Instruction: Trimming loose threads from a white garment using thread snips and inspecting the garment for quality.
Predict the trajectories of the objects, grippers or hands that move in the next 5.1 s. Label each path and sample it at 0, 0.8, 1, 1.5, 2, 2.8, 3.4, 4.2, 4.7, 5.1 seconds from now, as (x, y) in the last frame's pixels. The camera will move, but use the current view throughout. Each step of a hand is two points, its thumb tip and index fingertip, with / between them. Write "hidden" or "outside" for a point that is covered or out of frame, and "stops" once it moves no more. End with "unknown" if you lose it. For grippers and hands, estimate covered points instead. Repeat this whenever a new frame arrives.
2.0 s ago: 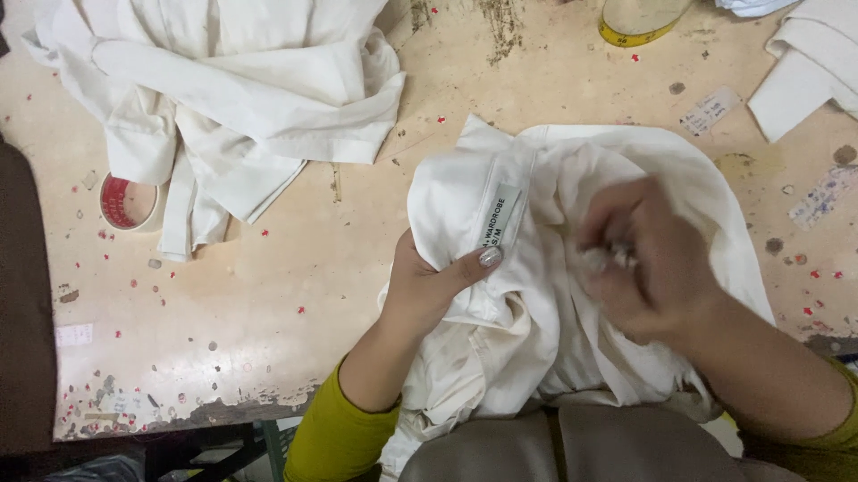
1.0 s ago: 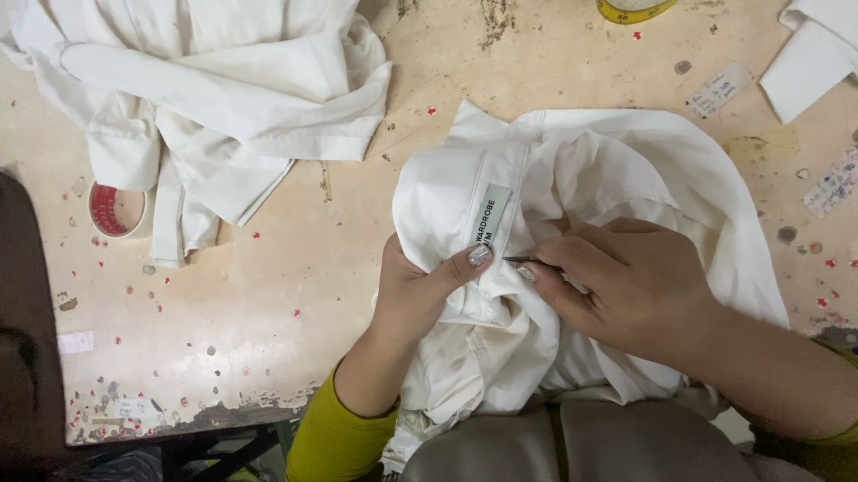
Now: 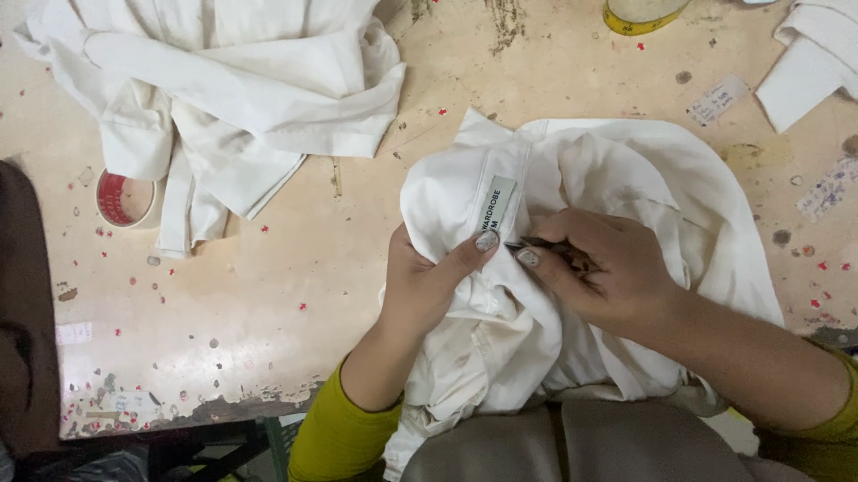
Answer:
orange-handled thread snips: (556, 252) (553, 266) (551, 265) (548, 265) (550, 265) (548, 264) (597, 234) (547, 272) (627, 207) (556, 276)
right hand: (531, 252)/(539, 242) (537, 263)/(551, 260) (534, 259)/(548, 260) (531, 266)/(520, 243) (530, 267)/(534, 256) (531, 262)/(527, 251) (576, 233)/(574, 220) (526, 286)/(533, 255) (590, 199)/(601, 177) (542, 276)/(553, 267)

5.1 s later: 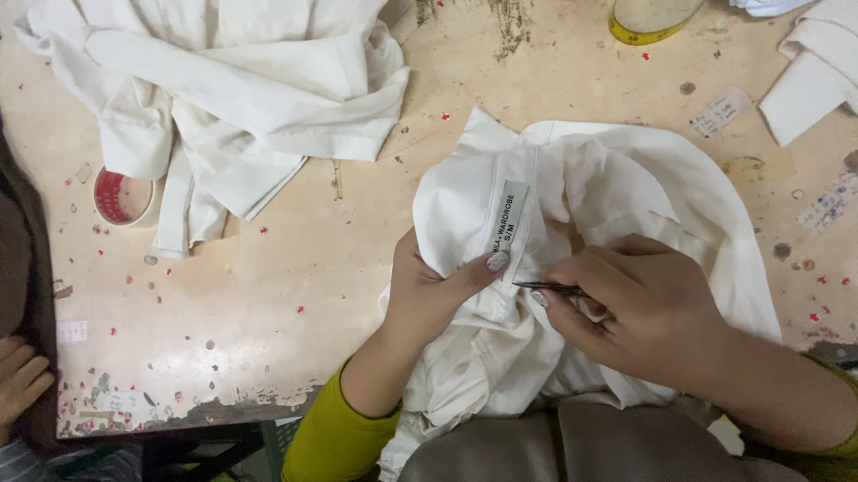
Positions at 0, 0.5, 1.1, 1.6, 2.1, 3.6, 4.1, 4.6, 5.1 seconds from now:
white collared shirt with label: (556, 273) (563, 271) (559, 266) (562, 271) (559, 272) (560, 279) (513, 267) (546, 305) (595, 333)
orange-handled thread snips: (560, 288) (560, 286) (604, 270) (585, 285) (676, 225) (595, 198) outside outside outside
left hand: (502, 259)/(491, 228) (507, 259)/(498, 226) (510, 257)/(499, 233) (509, 259)/(498, 222) (506, 255)/(493, 220) (476, 265)/(474, 224) (398, 243)/(370, 214) (399, 222)/(359, 187) (448, 349)/(432, 263)
right hand: (546, 287)/(558, 279) (556, 282)/(564, 276) (572, 277)/(574, 264) (542, 260)/(552, 254) (642, 202)/(641, 206) (584, 231)/(577, 200) (515, 26)/outside (574, 155)/(574, 100) (757, 237)/(846, 157)

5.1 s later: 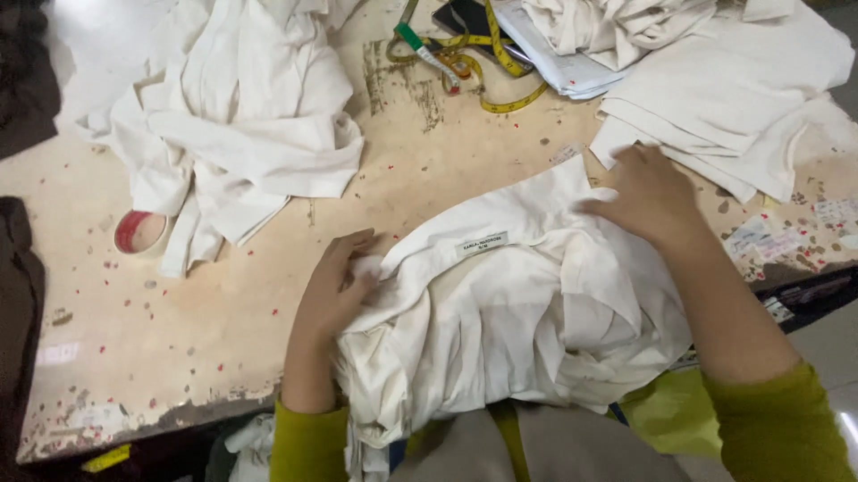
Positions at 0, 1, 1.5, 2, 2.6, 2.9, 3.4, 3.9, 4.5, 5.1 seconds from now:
white collared shirt with label: (509, 308) (491, 287) (503, 307) (498, 288) (475, 279) (475, 279) (475, 279) (475, 279) (475, 279) (476, 286)
orange-handled thread snips: (456, 63) (456, 63) (456, 63) hidden hidden hidden hidden hidden (469, 91) (551, 122)
left hand: (380, 274)/(372, 231) (342, 258)/(338, 248) (283, 299)/(300, 307) (302, 259)/(293, 248) (425, 242)/(391, 181) (431, 250)/(390, 180) (432, 250)/(392, 181) (424, 247)/(387, 181) (418, 252)/(378, 186) (400, 229)/(376, 183)
right hand: (575, 203)/(612, 156) (576, 199)/(572, 192) (623, 197)/(612, 198) (605, 177)/(608, 154) (466, 195)/(450, 160) (456, 205)/(473, 209) (474, 201)/(472, 147) (490, 119)/(506, 125) (478, 102)/(478, 101) (529, 153)/(533, 130)

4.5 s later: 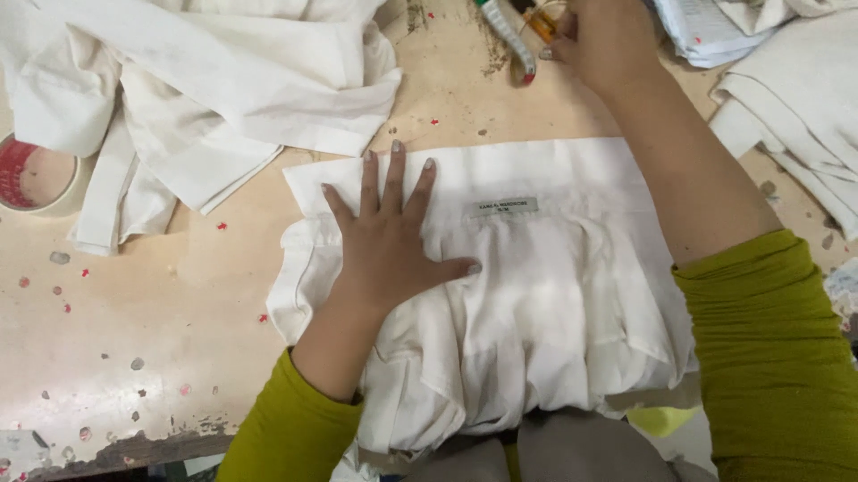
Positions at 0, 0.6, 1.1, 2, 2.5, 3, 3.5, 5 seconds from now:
white collared shirt with label: (503, 281) (514, 291) (551, 285) (561, 264) stops
orange-handled thread snips: (539, 23) (732, 130) (771, 84) (649, 187) (610, 220) stops
left hand: (478, 268)/(430, 163) (463, 237)/(432, 163) (544, 221)/(502, 181) (532, 201)/(515, 176) (535, 202)/(522, 178) (538, 201)/(526, 176) stops
right hand: (566, 48)/(570, 47) (667, 159)/(663, 117) (662, 105)/(677, 111) (582, 232)/(584, 218) (562, 254)/(581, 245) stops

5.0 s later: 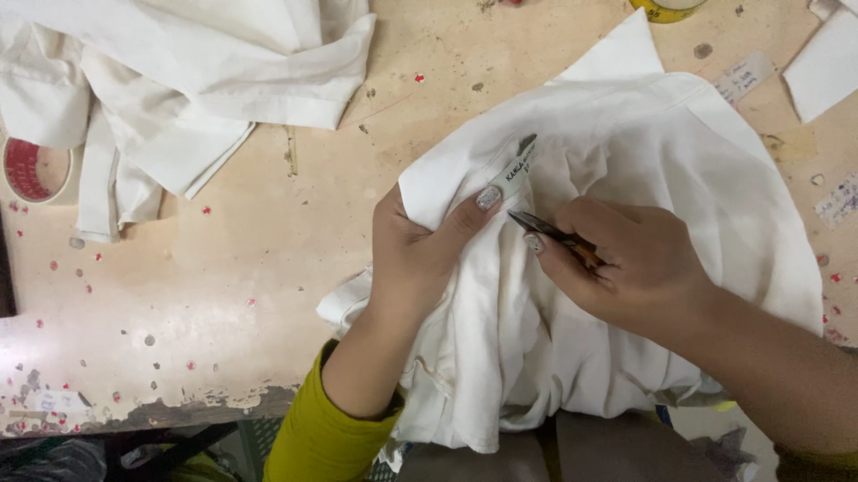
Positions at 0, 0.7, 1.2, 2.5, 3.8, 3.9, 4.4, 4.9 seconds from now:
white collared shirt with label: (570, 254) (571, 258) (582, 270) (561, 325) (567, 284) stops
orange-handled thread snips: (560, 237) (650, 169) (557, 265) (686, 196) (614, 232) (593, 219) (569, 258) (634, 259)
left hand: (495, 199)/(488, 165) (502, 201)/(491, 169) (504, 209)/(494, 177) (459, 231)/(436, 226) (491, 209)/(494, 173) (489, 211)/(490, 172) (486, 210)/(492, 174) (499, 218)/(496, 183)
right hand: (554, 244)/(575, 246) (632, 184)/(635, 170) (557, 259)/(548, 230) (631, 203)/(613, 200) (599, 230)/(597, 225) (579, 225)/(601, 222) (550, 253)/(567, 253) (533, 275)/(577, 223)

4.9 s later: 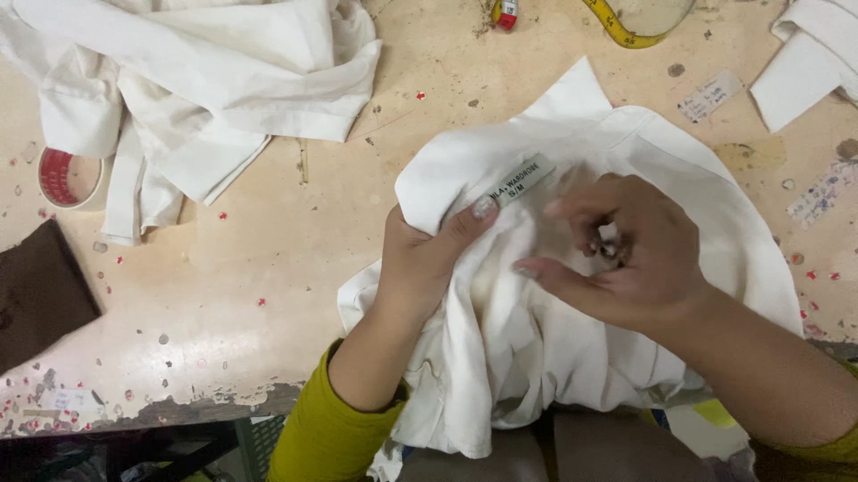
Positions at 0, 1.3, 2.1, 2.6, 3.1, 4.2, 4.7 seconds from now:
white collared shirt with label: (552, 265) (536, 273) (557, 254) (556, 255) (558, 256) (543, 266) (551, 271)
orange-handled thread snips: (607, 242) (637, 160) (555, 241) (554, 243) (555, 243) (621, 234) (563, 256)
right hand: (520, 260)/(557, 211) (623, 156)/(617, 146) (545, 238)/(557, 233) (542, 242)/(556, 231) (544, 241)/(554, 237) (544, 241)/(571, 202) (563, 256)/(545, 230)

